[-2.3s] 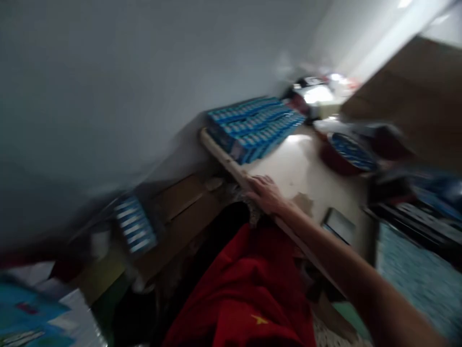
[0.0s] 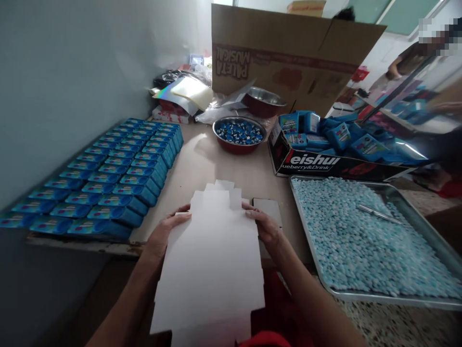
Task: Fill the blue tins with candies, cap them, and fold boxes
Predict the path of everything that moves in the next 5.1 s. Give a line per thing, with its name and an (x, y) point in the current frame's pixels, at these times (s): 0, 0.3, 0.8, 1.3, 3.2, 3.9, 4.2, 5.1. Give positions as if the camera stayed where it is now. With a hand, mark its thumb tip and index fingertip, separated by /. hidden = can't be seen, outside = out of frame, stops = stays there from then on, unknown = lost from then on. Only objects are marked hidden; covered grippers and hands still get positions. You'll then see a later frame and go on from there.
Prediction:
blue and white folding box: (211, 270) (205, 274) (214, 252) (217, 251) (215, 260) (213, 250) (213, 278) (223, 265)
left hand: (192, 213)/(192, 204) (178, 231)/(185, 214) (197, 224)/(200, 199) (202, 196)/(198, 195) (196, 217)/(189, 202) (167, 262)/(150, 255) (179, 245)/(178, 225) (199, 215)/(191, 208)
right hand: (245, 213)/(236, 203) (237, 218)/(237, 213) (222, 199)/(217, 202) (224, 202)/(221, 196) (207, 205)/(208, 206) (213, 226)/(207, 220) unknown

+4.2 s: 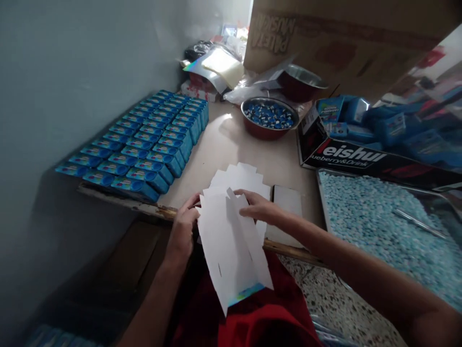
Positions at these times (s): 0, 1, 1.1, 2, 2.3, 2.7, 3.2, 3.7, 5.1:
blue and white folding box: (232, 249) (242, 240) (242, 239) (238, 241) (237, 216) (235, 199) (239, 200) (236, 199) (235, 198)
left hand: (204, 214)/(203, 197) (224, 190)/(216, 183) (224, 187)/(224, 191) (209, 201)/(204, 195) (211, 225)/(219, 220) (227, 211)/(226, 219) (236, 214)/(231, 208) (233, 216)/(226, 214) (229, 213)/(225, 211)

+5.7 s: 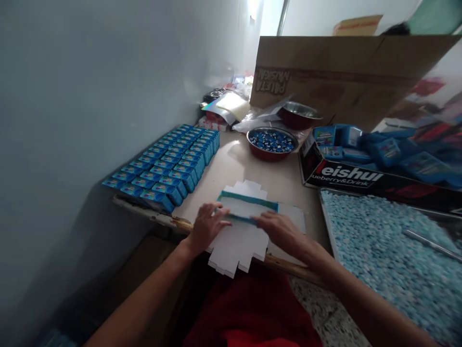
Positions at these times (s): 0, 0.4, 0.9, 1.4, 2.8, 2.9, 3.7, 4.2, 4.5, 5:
blue and white folding box: (247, 208) (291, 178) stops
blue and white folding box: hidden (237, 226) (237, 222) (239, 236) (248, 251) (247, 253) (246, 250) (236, 209) (242, 211) (251, 238)
left hand: (227, 220)/(226, 212) (241, 197)/(241, 180) (238, 181)/(237, 181) (223, 189)/(231, 189) (233, 192)/(233, 198) (235, 194)/(233, 199) (229, 206)/(221, 199) (176, 251)/(169, 247) (219, 199)/(211, 200) (233, 205)/(236, 198)
right hand: (265, 221)/(254, 222) (264, 190)/(267, 183) (259, 199)/(270, 184) (257, 204)/(261, 198) (251, 206)/(251, 196) (252, 209)/(249, 196) unknown

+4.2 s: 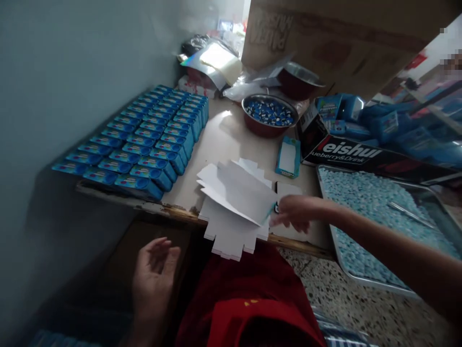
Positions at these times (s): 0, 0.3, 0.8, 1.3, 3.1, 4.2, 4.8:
blue and white folding box: (238, 193) (244, 194) (255, 221) (264, 247) (257, 227) (250, 203) (245, 202)
left hand: (175, 247)/(164, 242) (218, 183)/(207, 184) (234, 188)/(236, 180) (243, 205)/(242, 206) (231, 229)/(238, 230) (249, 217)/(251, 210) (240, 220)/(242, 216)
right hand: (267, 218)/(292, 225) (238, 171)/(245, 168) (256, 188)/(245, 183) (265, 208)/(257, 208) unknown

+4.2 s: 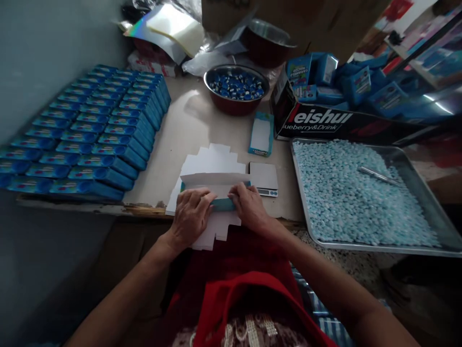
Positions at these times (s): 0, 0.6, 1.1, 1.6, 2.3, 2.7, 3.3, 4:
blue and white folding box: (215, 191) (213, 190) (215, 189) (197, 197) (196, 186) (196, 178) (204, 187) (203, 188)
left hand: (213, 205)/(215, 197) (209, 209)/(210, 205) (210, 208)/(204, 209) (193, 169)/(198, 177) (193, 201)/(193, 180) (198, 197)/(195, 190) (204, 206)/(201, 197) (203, 201)/(194, 205)
right hand: (230, 193)/(229, 196) (226, 209)/(226, 210) (219, 209)/(225, 205) (228, 187)/(223, 193) (210, 184)/(210, 182) (215, 188)/(211, 185) (215, 201)/(214, 195) (212, 203)/(217, 202)

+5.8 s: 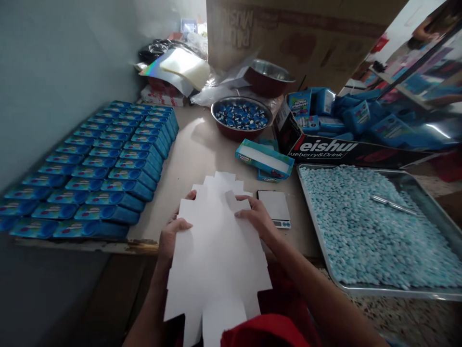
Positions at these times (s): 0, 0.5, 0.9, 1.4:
blue and white folding box: (217, 260) (228, 270) (234, 261) (228, 265)
left hand: (193, 221)/(200, 198) (211, 225)/(206, 211) (208, 212)/(200, 202) (207, 202)/(204, 196)
right hand: (239, 214)/(233, 200) (234, 210)/(230, 211) (234, 210)/(232, 195) (223, 200)/(224, 210)

